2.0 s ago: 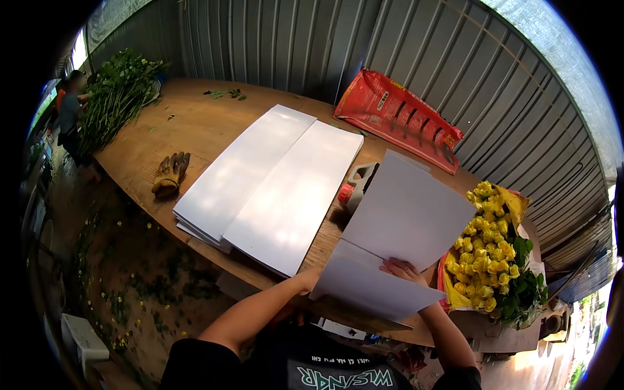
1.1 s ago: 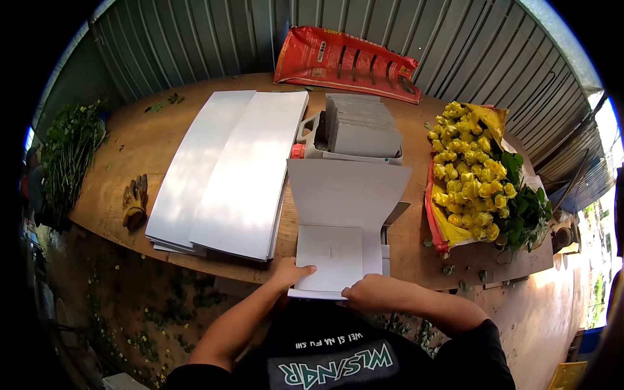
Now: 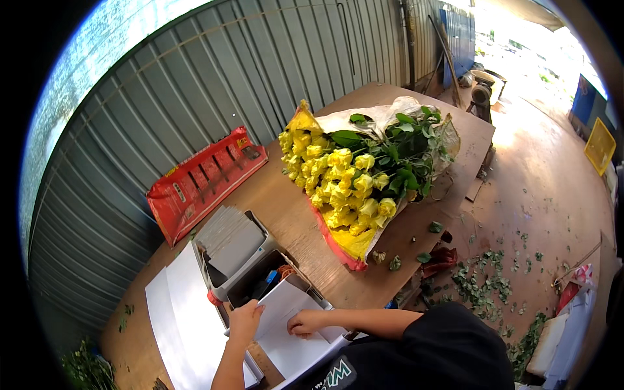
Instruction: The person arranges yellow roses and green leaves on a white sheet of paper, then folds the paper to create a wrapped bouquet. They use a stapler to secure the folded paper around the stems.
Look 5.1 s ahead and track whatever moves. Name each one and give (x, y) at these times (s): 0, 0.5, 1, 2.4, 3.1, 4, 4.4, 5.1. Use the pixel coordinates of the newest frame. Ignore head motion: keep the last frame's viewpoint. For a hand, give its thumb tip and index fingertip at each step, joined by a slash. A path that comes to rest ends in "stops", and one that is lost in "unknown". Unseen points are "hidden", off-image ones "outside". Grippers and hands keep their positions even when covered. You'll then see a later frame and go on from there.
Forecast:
creased white wrapping sheet: (293, 331) (293, 319) (292, 302) stops
yellow woven sack with red edge: (348, 244) (348, 244) (348, 244) (357, 261) (367, 264) (337, 250) (305, 234) (307, 257)
thin tying cord: (414, 161) (427, 165) (502, 131) (412, 186) (393, 188) hidden hidden hidden
large bundle of yellow roses: (361, 171) (361, 171) (361, 171) (374, 192) (374, 180) (366, 176) (353, 178) (352, 185)
left hand: (262, 305)/(256, 307) (325, 277)/(322, 255) (389, 215)/(391, 196) (390, 171)/(395, 165) (366, 195)/(363, 190) (334, 224)/(359, 204) (339, 237)/(348, 227) (357, 258)/(356, 253)
right hand: (293, 328)/(292, 331) (425, 185)/(431, 180) (546, 118)/(548, 108) (415, 230)/(425, 215) (404, 231)/(435, 220) (360, 221)/(385, 213) (379, 235)/(378, 229) (386, 109)/(388, 109)

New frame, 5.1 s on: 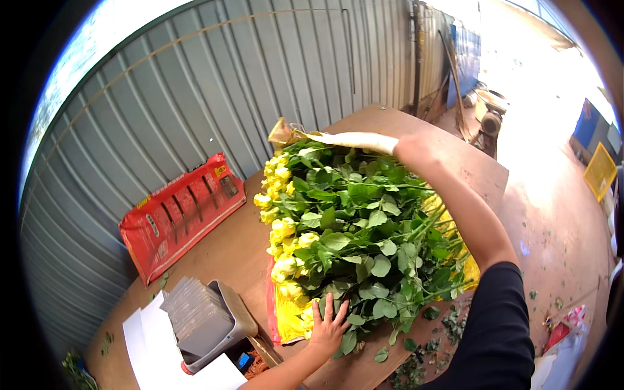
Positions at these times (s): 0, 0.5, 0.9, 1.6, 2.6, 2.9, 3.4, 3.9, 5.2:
creased white wrapping sheet: (219, 376) (219, 376) (219, 376) (219, 376) outside outside outside outside outside
large bundle of yellow roses: (351, 234) (359, 224) stops
bunch of three yellow roses: hidden hidden (380, 337) (395, 339) (446, 334) (422, 362) outside outside outside
left hand: (346, 328)/(345, 321) (352, 323)/(358, 308) (365, 347)/(365, 335) (354, 365)/(350, 351) outside outside outside outside outside
right hand: (408, 143)/(410, 143) (395, 147)/(381, 130) (386, 354)/(376, 334) (392, 337)/(376, 330) (429, 331)/(432, 305) (405, 363)/(408, 336) outside (366, 317)/(358, 310) outside

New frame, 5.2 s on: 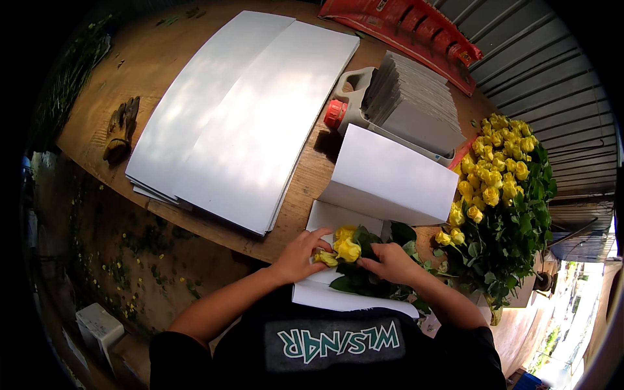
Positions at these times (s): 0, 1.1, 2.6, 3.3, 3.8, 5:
bunch of three yellow roses: (375, 263) (371, 262) (369, 263) (371, 264) (372, 265) (358, 261)
pair of yellow roses: (468, 249) (468, 249) (468, 249) (454, 250) (454, 250) (427, 281)
left hand: (323, 268)/(328, 235) (303, 273)/(296, 270) (320, 281)/(334, 267) (312, 279)/(322, 265) (313, 278)/(324, 264) (317, 277)/(325, 261)
right hand: (360, 262)/(370, 260) (335, 286)/(345, 265) (343, 250)/(350, 243) (451, 233)/(453, 229) (457, 249)/(463, 244) (457, 279)/(463, 271)

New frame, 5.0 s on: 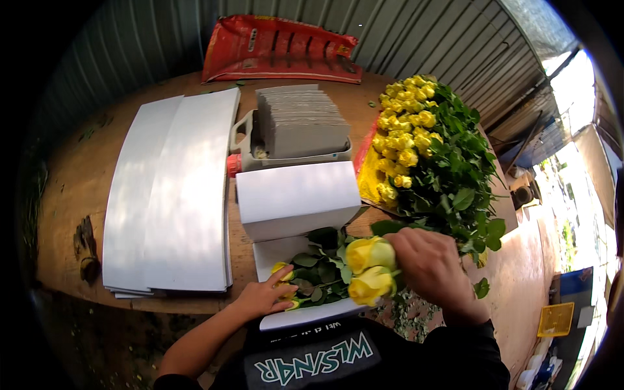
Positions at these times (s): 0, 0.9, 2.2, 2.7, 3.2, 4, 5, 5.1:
long white paper sheet: (193, 190) (193, 190) (193, 190) (193, 190) (193, 190) (187, 186) (270, 151) (294, 149)
pair of yellow roses: (390, 265) (316, 242) (316, 245) (317, 244) (312, 244) (376, 232) stops
left hand: (292, 307)/(292, 290) (300, 293)/(302, 273) (283, 267)/(288, 259) (286, 265)/(290, 257) (269, 263)/(269, 255) (219, 288)/(216, 279) (115, 143)/(153, 113) (164, 142)/(185, 118)
right hand: (397, 251)/(398, 241) (304, 257)/(306, 246) (303, 251)/(302, 248) (305, 275)/(308, 271) (306, 277)/(310, 270) (311, 258)/(308, 253) (362, 230)/(356, 226) (369, 245)/(364, 242)

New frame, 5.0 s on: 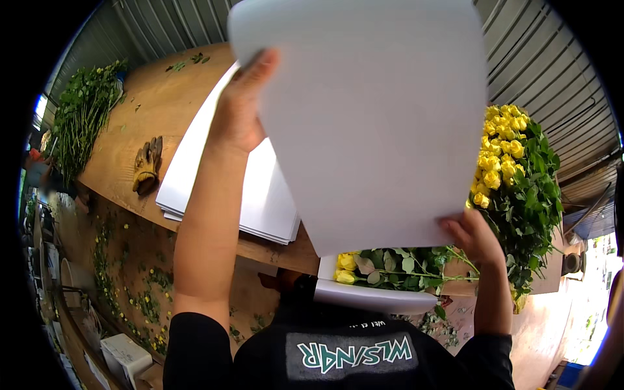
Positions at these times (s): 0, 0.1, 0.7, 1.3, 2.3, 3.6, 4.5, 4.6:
long white paper sheet: (371, 127) (393, 133) (395, 177) (401, 182) (393, 171) hidden (389, 182) (388, 180)
pair of yellow roses: hidden hidden hidden hidden hidden (532, 201) (572, 246) (575, 254)
left hand: (249, 56)/(286, 49) (303, 72)/(317, 64) (388, 219)/(391, 177) (381, 269)/(393, 242) (380, 271)/(391, 246) unknown
right hand: (439, 224)/(434, 218) (437, 242)/(433, 239) (406, 274)/(416, 283) (406, 274)/(426, 285) (347, 185)/(341, 170) (521, 194)/(526, 191) (570, 249)/(578, 237) (572, 256)/(580, 243)

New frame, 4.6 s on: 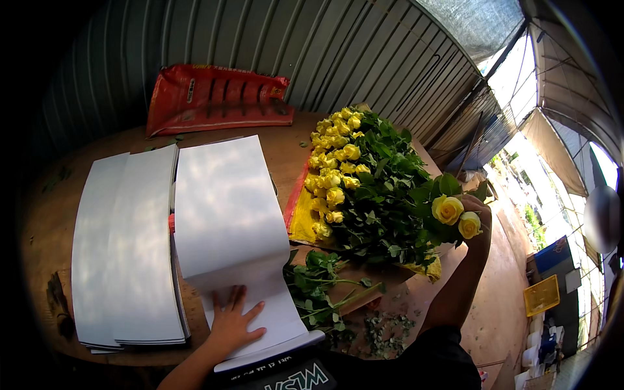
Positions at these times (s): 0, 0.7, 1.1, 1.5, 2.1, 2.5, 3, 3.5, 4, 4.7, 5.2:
pair of yellow roses: (451, 213) (521, 216) (451, 230) (318, 292) (271, 309) (271, 311) (268, 331) (267, 332) (276, 330) (279, 323) (283, 319)
pair of yellow roses: hidden hidden hidden hidden hidden hidden hidden (344, 201) (364, 197) (377, 181) (437, 197)
right hand: (449, 216)/(451, 200) (534, 199)/(536, 199) (439, 220)/(449, 217) (307, 300)/(312, 291) (259, 304)/(261, 294) (266, 326)/(261, 306) (265, 347)/(263, 329) (258, 349)/(257, 331) (364, 199)/(362, 188) (379, 181)/(379, 172) (430, 186)/(429, 176)

